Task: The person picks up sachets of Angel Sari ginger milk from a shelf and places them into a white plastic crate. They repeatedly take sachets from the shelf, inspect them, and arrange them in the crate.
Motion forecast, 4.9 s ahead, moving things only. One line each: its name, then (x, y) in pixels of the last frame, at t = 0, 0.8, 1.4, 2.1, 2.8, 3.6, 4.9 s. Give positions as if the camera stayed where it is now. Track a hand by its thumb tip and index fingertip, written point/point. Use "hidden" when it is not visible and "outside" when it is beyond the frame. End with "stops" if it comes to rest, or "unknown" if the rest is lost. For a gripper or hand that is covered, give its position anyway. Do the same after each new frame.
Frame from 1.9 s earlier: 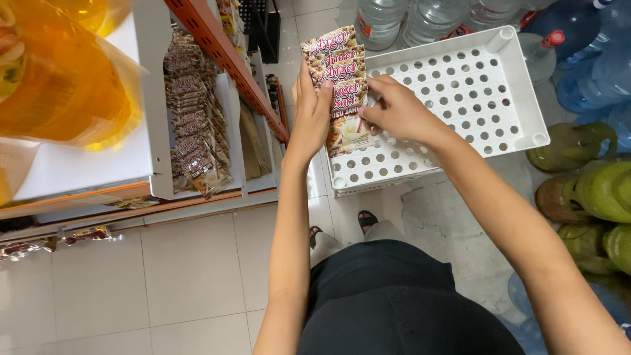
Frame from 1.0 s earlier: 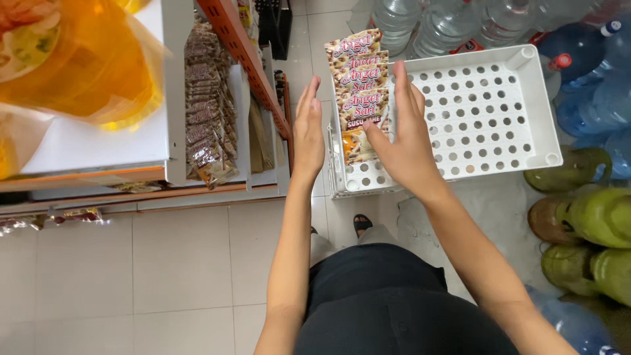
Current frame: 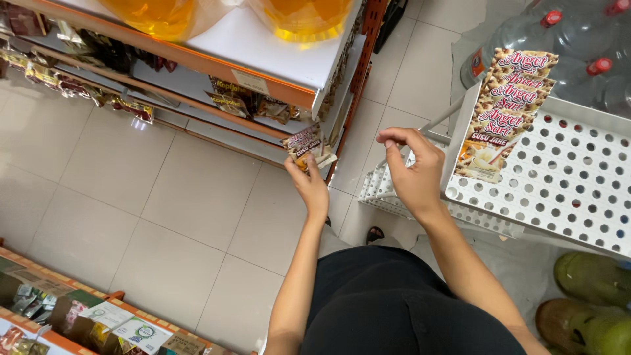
stack of ginger milk sachets: (503, 113) (503, 113) (500, 114) (492, 127) (498, 132) stops
ginger milk sachet: (309, 147) (574, 142) (603, 130) (538, 63) (543, 63) (543, 70) (521, 69)
left hand: (310, 156)/(299, 154) (454, 146)/(456, 129) (504, 81)/(491, 62) (483, 88)/(480, 72) (487, 88)/(489, 65) (494, 86)/(500, 66) (490, 60)/(491, 63)
right hand: (387, 139)/(379, 135) (591, 154)/(604, 147) (618, 140)/outside (544, 92)/(550, 82) (527, 132)/(602, 66) (522, 134)/(559, 95) (516, 133)/(510, 129)

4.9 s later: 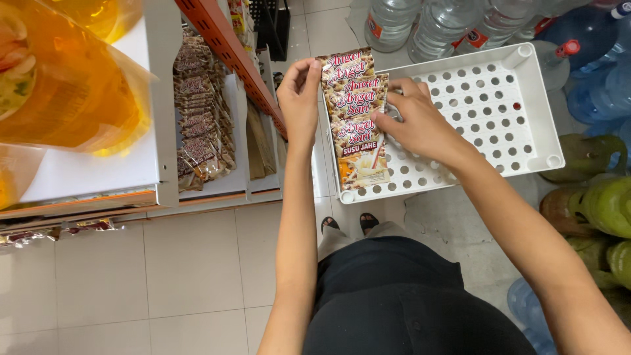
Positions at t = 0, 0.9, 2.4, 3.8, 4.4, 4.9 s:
stack of ginger milk sachets: (356, 126) (353, 124) (340, 124) (359, 125) (363, 141) (369, 161)
ginger milk sachet: hidden hidden hidden (441, 49) (439, 40) (366, 73)
left hand: (314, 65)/(319, 65) (356, 147)/(324, 97) (207, 170)/(182, 167) (338, 81)/(336, 76) (376, 145)/(345, 111) (378, 173)/(359, 143)
right hand: (373, 113)/(371, 109) (380, 166)/(387, 127) (286, 184)/(272, 189) (453, 59)/(458, 41) (452, 45)/(456, 35) (380, 62)/(373, 53)

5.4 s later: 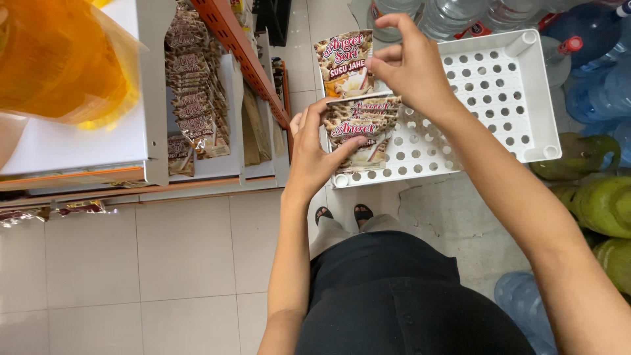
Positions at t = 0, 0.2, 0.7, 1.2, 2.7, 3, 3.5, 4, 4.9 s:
stack of ginger milk sachets: (361, 133) (359, 128) (356, 112) (353, 113) (371, 93) (373, 118) (369, 114) (365, 116) (359, 103)
ginger milk sachet: (346, 65) (343, 61) (344, 45) (346, 49) hidden hidden hidden hidden hidden
left hand: (364, 142)/(337, 104) (361, 134)/(332, 99) (358, 124)/(310, 78) (355, 134)/(318, 73) (367, 121)/(346, 61) (376, 138)/(346, 74) (375, 134)/(326, 63) (372, 146)/(327, 86) (298, 141)/(270, 111)
right hand: (367, 67)/(378, 29) (404, 90)/(411, 61) (362, 145)/(392, 73) (351, 139)/(381, 62) (372, 130)/(382, 53) (378, 150)/(370, 95) (377, 146)/(393, 78) (368, 166)/(383, 85) (332, 156)/(364, 109)

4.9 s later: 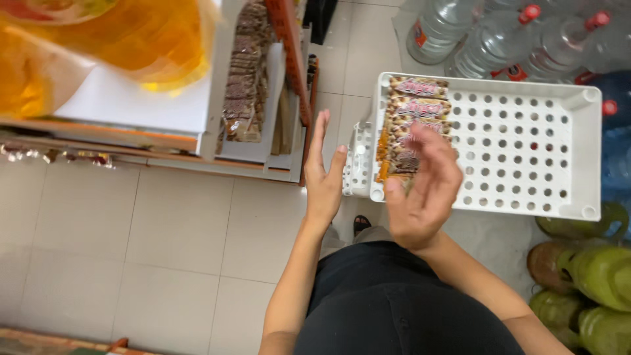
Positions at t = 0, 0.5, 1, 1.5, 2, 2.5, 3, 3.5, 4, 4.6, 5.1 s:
stack of ginger milk sachets: (412, 123) (412, 123) (412, 123) (412, 123) (412, 123) (412, 123) (408, 131) (416, 149) (420, 154) (415, 153) (411, 143)
pair of ginger milk sachets: hidden hidden (290, 130) (406, 174) (481, 200) (465, 187) (524, 103) (509, 88) (442, 73) (425, 72) (420, 67)
left hand: (343, 147)/(322, 112) (267, 118)/(233, 115) (308, 134)/(257, 126) (428, 186)/(359, 150) (455, 203)/(445, 208) (441, 183)/(434, 179) (411, 92)/(390, 66) (409, 120)/(405, 107) (409, 124)/(408, 115) (406, 110)/(408, 105) (407, 44)/(408, 51)
right hand: (385, 173)/(433, 135) (359, 181)/(371, 174) (384, 168)/(397, 160) (427, 182)/(432, 145) (500, 170)/(494, 175) (472, 178)/(479, 165) (518, 116)/(547, 111) (501, 100)/(527, 83) (445, 85)/(455, 62) (432, 93)/(431, 69) (425, 87)/(423, 60)

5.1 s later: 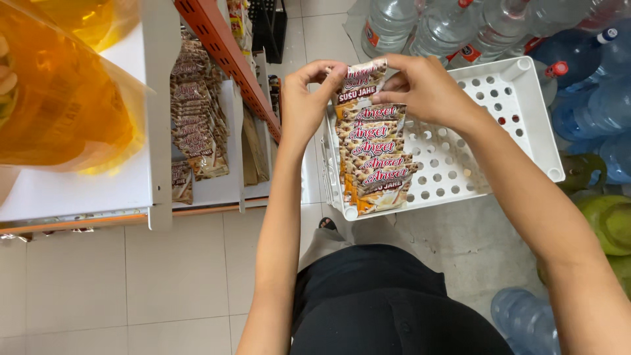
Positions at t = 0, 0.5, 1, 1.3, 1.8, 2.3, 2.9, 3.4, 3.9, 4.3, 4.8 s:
left hand: (343, 67)/(346, 72) (341, 65)/(344, 64) (335, 69)/(334, 63) (327, 69)/(329, 66) (322, 78)/(323, 72) (326, 80)/(322, 73) (300, 109)/(309, 107) (263, 193)/(257, 178) (253, 224)/(244, 212) (252, 223)/(244, 211) (236, 241)/(229, 230)
right hand: (371, 102)/(364, 77) (347, 73)/(352, 70) (362, 59)/(359, 57) (374, 77)/(390, 66) (367, 87)/(374, 79) (359, 83)/(369, 70) (349, 76)/(360, 74) (220, 127)/(218, 131) (184, 128)/(174, 111) (207, 153)/(195, 125) (210, 150)/(199, 136)

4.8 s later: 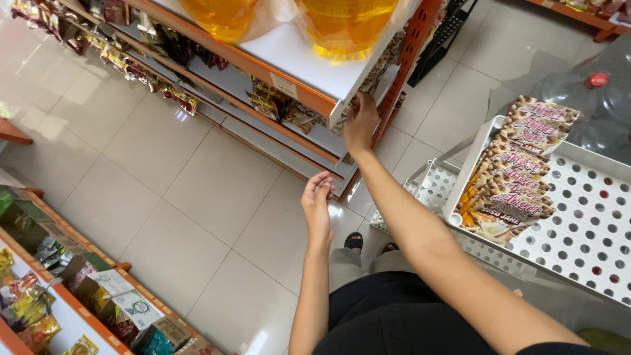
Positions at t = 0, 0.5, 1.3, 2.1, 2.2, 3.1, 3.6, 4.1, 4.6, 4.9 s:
stack of ginger milk sachets: (508, 194) (508, 194) (508, 194) (530, 194) (535, 198) (567, 207) (602, 193) stops
ginger milk sachet: hidden (390, 145) (562, 179) outside (619, 141) (555, 163) (591, 172) (629, 151) (557, 178) (543, 160)
left hand: (327, 185)/(328, 174) (361, 145)/(352, 122) (580, 140)/(556, 157) (540, 147)/(532, 148) (536, 149)/(535, 150) (546, 156)/(527, 172) (535, 147)/(536, 145) (566, 143)/(574, 128) (542, 150)/(545, 161) (528, 127)/(526, 150)
right hand: (351, 109)/(353, 93) (401, 142)/(405, 132) (587, 167)/(570, 161) (620, 151)/outside (610, 150)/outside (529, 179)/(566, 149) (559, 189)/(599, 162) (600, 169)/outside (593, 172)/(568, 179) (563, 171)/(565, 150)

